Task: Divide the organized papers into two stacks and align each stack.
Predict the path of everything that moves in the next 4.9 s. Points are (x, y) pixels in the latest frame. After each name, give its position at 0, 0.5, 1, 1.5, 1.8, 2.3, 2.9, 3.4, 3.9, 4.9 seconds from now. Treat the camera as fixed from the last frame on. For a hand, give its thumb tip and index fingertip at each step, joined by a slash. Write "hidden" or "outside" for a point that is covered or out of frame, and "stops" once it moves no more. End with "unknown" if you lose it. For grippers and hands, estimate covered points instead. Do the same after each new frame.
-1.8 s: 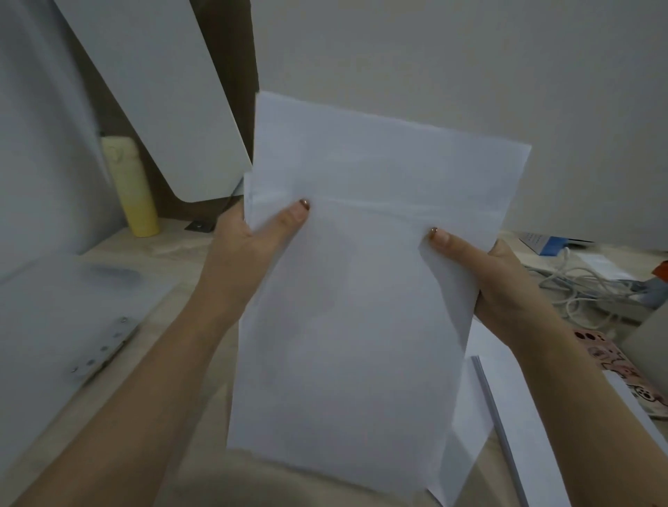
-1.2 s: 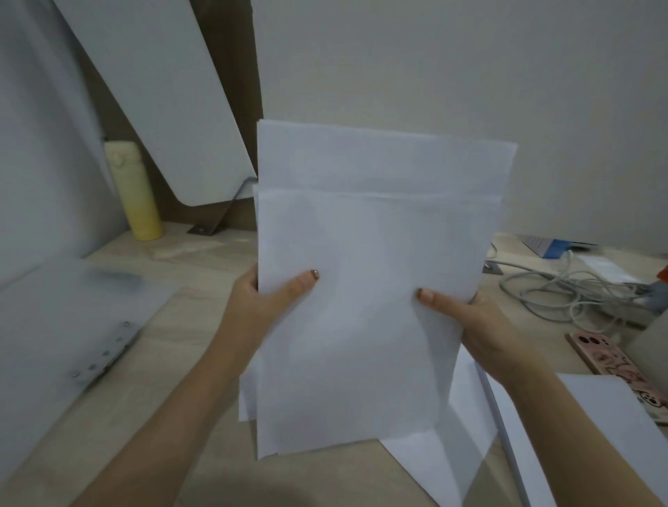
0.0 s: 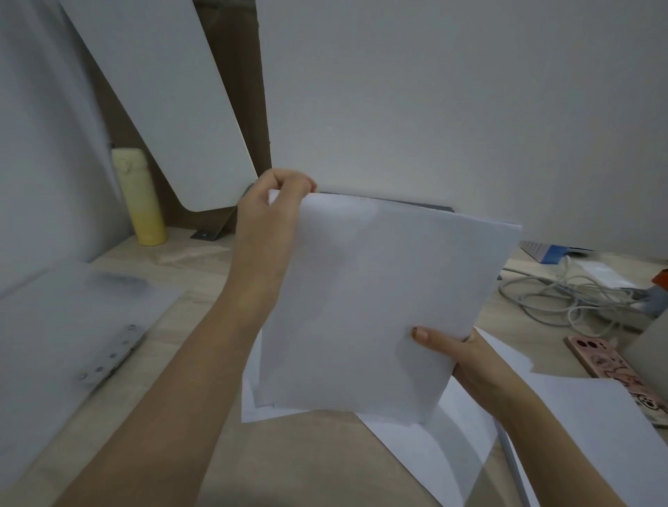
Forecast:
stack of white paper: (371, 308) (370, 315) (373, 319) (453, 358) (582, 454) outside outside (598, 484) stops
loose white paper sheets: (254, 392) (254, 392) (254, 392) (254, 392) (254, 392) (254, 392) (254, 392) (254, 392) (324, 346) (318, 338)
loose white paper sheets: (444, 444) (444, 444) (444, 444) (444, 444) (444, 444) (444, 444) (444, 444) (444, 444) (477, 384) (419, 351)
left hand: (306, 174)/(316, 189) (309, 216)/(308, 214) (315, 291)/(305, 270) (372, 315)/(389, 324) (478, 377)/(500, 396) (519, 437)/(514, 458) (526, 453)/(515, 471) (507, 434)/(496, 410) (290, 355)/(252, 332) (287, 352)/(289, 344)
right hand: (417, 343)/(404, 309) (415, 329)/(410, 311) (433, 351)/(413, 320) (497, 337)/(486, 329) (646, 417)/(627, 426) outside outside (626, 470)/(645, 435) (374, 431)/(399, 374) (401, 410)/(391, 366)

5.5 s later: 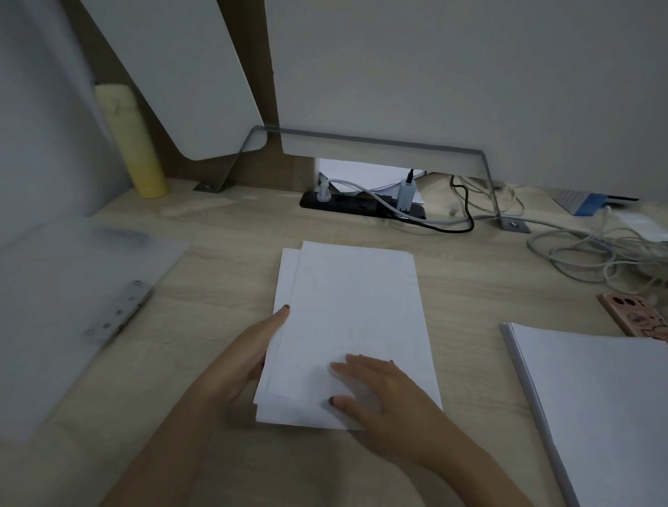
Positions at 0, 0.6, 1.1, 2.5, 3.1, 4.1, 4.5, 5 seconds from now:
stack of white paper: (605, 418) (605, 418) (605, 418) (632, 488) (495, 447) (386, 300) stops
loose white paper sheets: (280, 329) (303, 260) hidden hidden hidden hidden hidden hidden
loose white paper sheets: (355, 329) (384, 312) (390, 282) hidden hidden hidden hidden hidden
left hand: (291, 313)/(306, 324) (314, 344)/(317, 314) (341, 310)/(339, 288) (583, 412)/(554, 392) (443, 359)/(428, 345) (293, 253)/(295, 218) (309, 252)/(292, 206) (244, 80)/(289, 102)
right hand: (334, 396)/(328, 354) (433, 314)/(419, 303) (445, 324)/(433, 285) outside (567, 403)/(565, 370) (479, 347)/(444, 286) (509, 326)/(449, 277) (496, 341)/(436, 279)

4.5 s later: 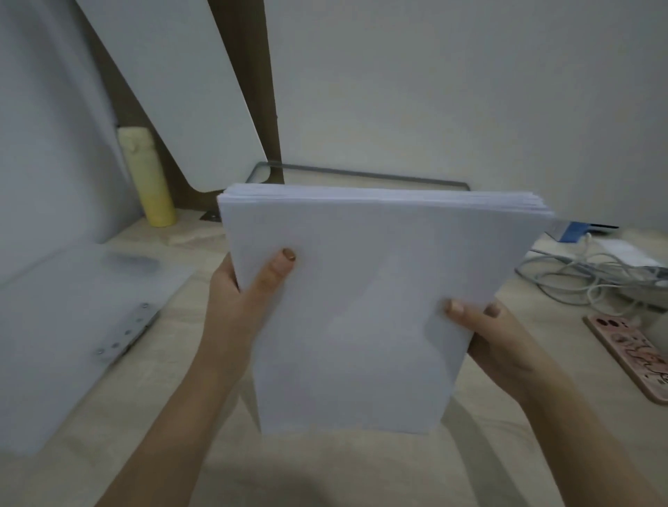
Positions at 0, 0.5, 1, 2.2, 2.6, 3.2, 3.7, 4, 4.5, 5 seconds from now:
stack of white paper: (365, 314) (371, 310) (374, 336) (390, 325) (376, 296) (363, 341) (365, 346) (364, 349) (375, 348) (359, 320)
left hand: (304, 266)/(291, 232) (256, 136)/(290, 151) (304, 281)/(294, 261) (492, 247)/(454, 210) (422, 199)/(402, 200) (278, 322)/(272, 301) (279, 338)/(288, 296) (280, 357)/(288, 311) (220, 276)/(277, 302) (285, 296)/(280, 289)
right hand: (471, 329)/(427, 292) (462, 343)/(416, 295) (476, 386)/(426, 326) (458, 373)/(414, 324) (455, 408)/(417, 376) (462, 360)/(436, 311) (472, 369)/(437, 316) (468, 371)/(433, 323) (445, 350)/(421, 343) (419, 356)/(409, 332)

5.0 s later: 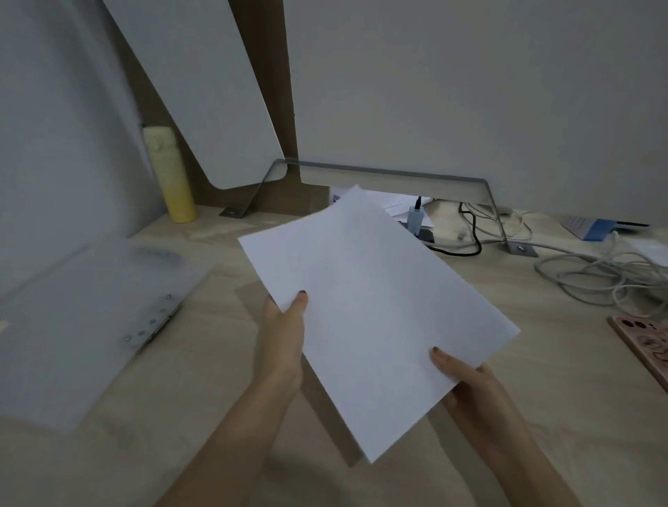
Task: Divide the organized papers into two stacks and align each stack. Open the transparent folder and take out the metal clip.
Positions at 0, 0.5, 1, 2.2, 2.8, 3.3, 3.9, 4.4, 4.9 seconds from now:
stack of white paper: (374, 314) (393, 270) (392, 292) (607, 416) (608, 417) (462, 325) stops
translucent folder with metal clips: (89, 314) (89, 314) (89, 314) (89, 314) (89, 314) (89, 314) (89, 314) outside (159, 326)
left hand: (301, 290)/(296, 283) (315, 238)/(312, 215) (330, 275)/(307, 260) (501, 358)/(509, 371) (507, 358)/(492, 373) (456, 356)/(458, 371) (111, 310)/(84, 288) (48, 332)/(3, 322) (177, 345)/(151, 313)
right hand: (434, 352)/(423, 328) (447, 291)/(431, 274) (454, 336)/(431, 294) (630, 381)/(637, 389) (643, 397)/outside (537, 352)/(533, 339) (191, 352)/(194, 338) (141, 350)/(149, 319) (291, 342)/(309, 322)

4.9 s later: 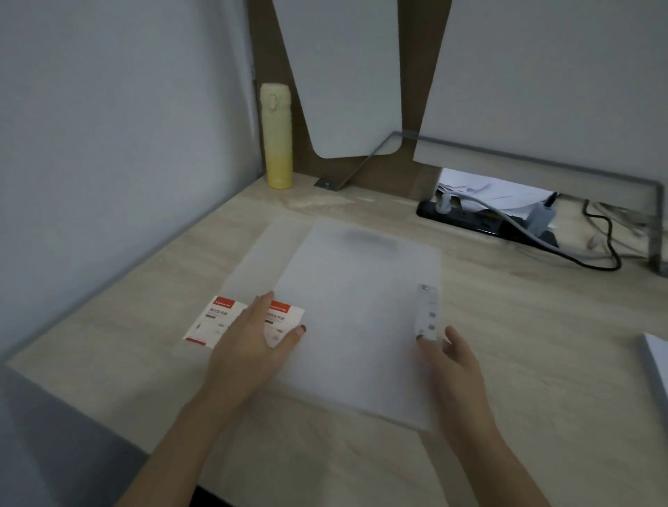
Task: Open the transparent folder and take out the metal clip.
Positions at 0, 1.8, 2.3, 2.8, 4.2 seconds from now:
translucent folder with metal clips: (350, 319) (475, 373) (426, 355) (421, 354) (447, 359)
translucent folder with red label: (256, 277) (288, 274) stops
left hand: (302, 322)/(273, 283) (289, 247)/(298, 250) (269, 285)/(285, 296) (269, 299)/(285, 304) (436, 301)/(434, 276)
right hand: (419, 341)/(432, 321) (426, 332)/(425, 310) (429, 341)/(425, 310) (427, 340)/(425, 311) (438, 342)/(427, 313)

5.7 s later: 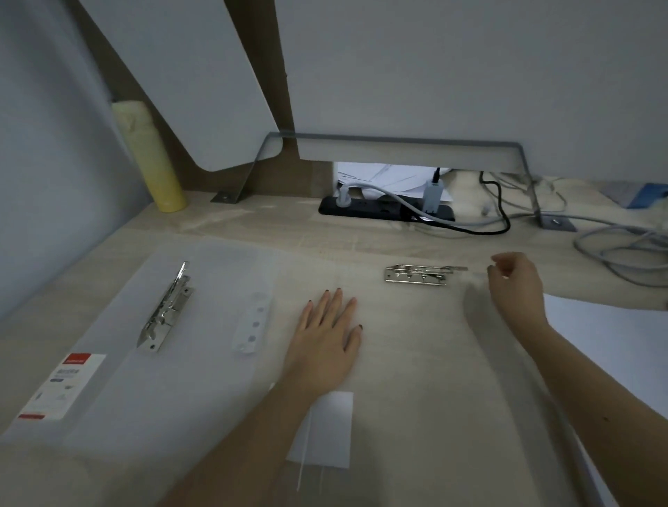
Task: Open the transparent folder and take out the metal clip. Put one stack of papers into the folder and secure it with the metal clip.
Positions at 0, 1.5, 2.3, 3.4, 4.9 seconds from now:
stack of white paper: (621, 361) outside outside outside (488, 380)
translucent folder with metal clips: (334, 350) (316, 354) stops
left hand: (359, 327)/(353, 298) (579, 369)/(593, 370) (579, 388)/(590, 387) (617, 411)/(609, 366) (420, 370)/(433, 351)
right hand: (494, 265)/(494, 257) (616, 390)/(604, 377) (590, 379)/(584, 363) (623, 381)/(635, 421) (579, 351)/(564, 352)

